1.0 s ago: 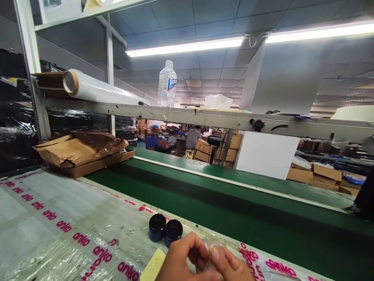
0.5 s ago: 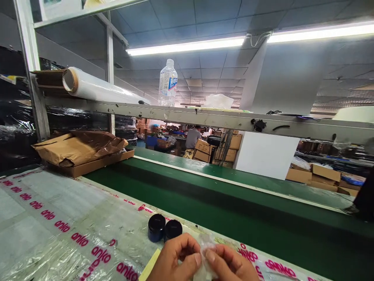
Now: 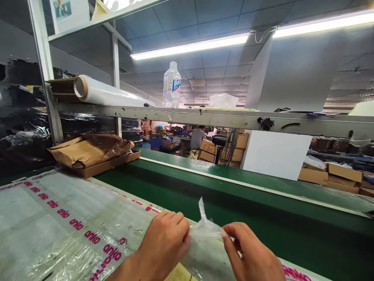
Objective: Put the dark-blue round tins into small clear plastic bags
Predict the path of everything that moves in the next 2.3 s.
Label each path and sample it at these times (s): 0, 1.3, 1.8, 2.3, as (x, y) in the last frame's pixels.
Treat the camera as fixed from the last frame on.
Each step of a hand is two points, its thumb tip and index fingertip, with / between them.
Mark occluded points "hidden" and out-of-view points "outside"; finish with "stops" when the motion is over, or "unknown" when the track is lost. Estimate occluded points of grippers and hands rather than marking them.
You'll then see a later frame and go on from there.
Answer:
small clear plastic bag: (205, 233) (197, 234) (196, 237) (197, 246)
left hand: (183, 231)/(185, 240) (175, 236)/(183, 242) (181, 244)/(180, 255) (183, 251)/(178, 257)
right hand: (222, 233)/(221, 240) (205, 238)/(204, 245) unknown

